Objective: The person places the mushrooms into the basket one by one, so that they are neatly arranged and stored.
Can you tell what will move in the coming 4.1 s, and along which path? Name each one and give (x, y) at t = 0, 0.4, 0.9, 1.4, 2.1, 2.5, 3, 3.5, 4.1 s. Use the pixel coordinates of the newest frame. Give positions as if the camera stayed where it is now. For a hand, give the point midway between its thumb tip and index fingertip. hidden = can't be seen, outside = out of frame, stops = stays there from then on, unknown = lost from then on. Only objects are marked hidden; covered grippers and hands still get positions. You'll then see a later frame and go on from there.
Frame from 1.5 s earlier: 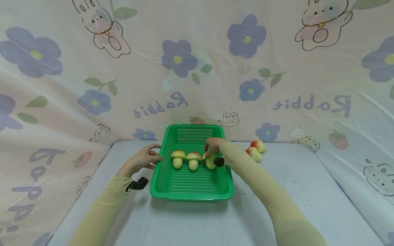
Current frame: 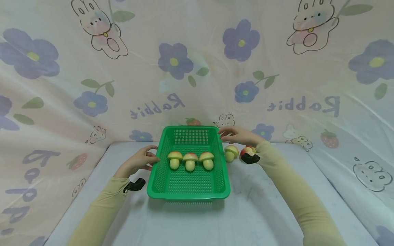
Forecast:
right hand: (222, 136) (237, 139) (250, 145) (253, 148) (251, 151) (251, 154) (248, 157) (248, 159) (252, 157)

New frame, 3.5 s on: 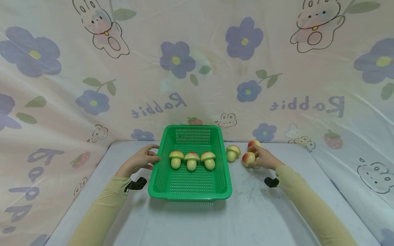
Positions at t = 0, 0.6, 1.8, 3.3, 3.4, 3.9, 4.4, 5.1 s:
yellow toy mushroom with reddish cap: (249, 159) (252, 158) (245, 149) (186, 162) (183, 164) (176, 171) (174, 176) (173, 179)
right hand: (250, 159) (254, 157) (246, 148) (185, 159) (183, 160) (174, 167) (173, 173) (173, 176)

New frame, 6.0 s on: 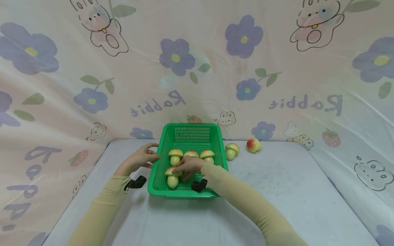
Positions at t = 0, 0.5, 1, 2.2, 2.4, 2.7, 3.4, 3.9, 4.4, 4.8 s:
right hand: (176, 175) (175, 172) (182, 161) (236, 139) (241, 141) (244, 142) (240, 144) (237, 145) (234, 145) (234, 146)

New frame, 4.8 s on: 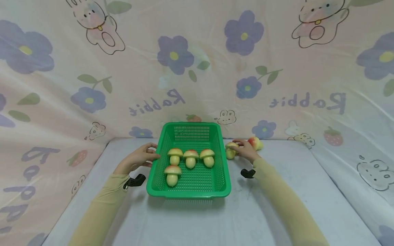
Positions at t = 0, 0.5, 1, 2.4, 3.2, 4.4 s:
yellow toy mushroom with reddish cap: (231, 150) (231, 151) (236, 155) (242, 143) (209, 155) (193, 173)
right hand: (234, 145) (234, 146) (238, 150) (243, 139) (208, 150) (192, 170)

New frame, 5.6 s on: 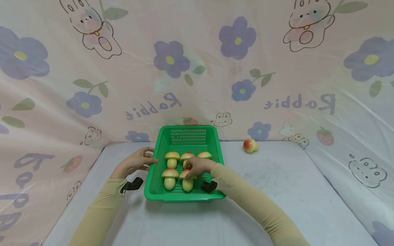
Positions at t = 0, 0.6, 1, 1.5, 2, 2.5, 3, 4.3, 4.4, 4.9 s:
right hand: (186, 176) (187, 175) (190, 169) (200, 153) (226, 144) (248, 142) (257, 145) (255, 145) (255, 145) (252, 147)

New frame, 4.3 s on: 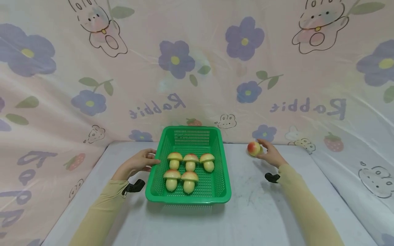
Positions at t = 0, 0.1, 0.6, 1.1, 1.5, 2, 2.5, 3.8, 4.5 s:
yellow toy mushroom with reddish cap: (254, 149) (254, 149) (253, 150) (254, 152) (254, 154) (255, 159) (255, 161) (245, 155) (228, 157)
right hand: (260, 148) (260, 149) (256, 150) (255, 152) (256, 155) (256, 158) (256, 158) (246, 153) (228, 156)

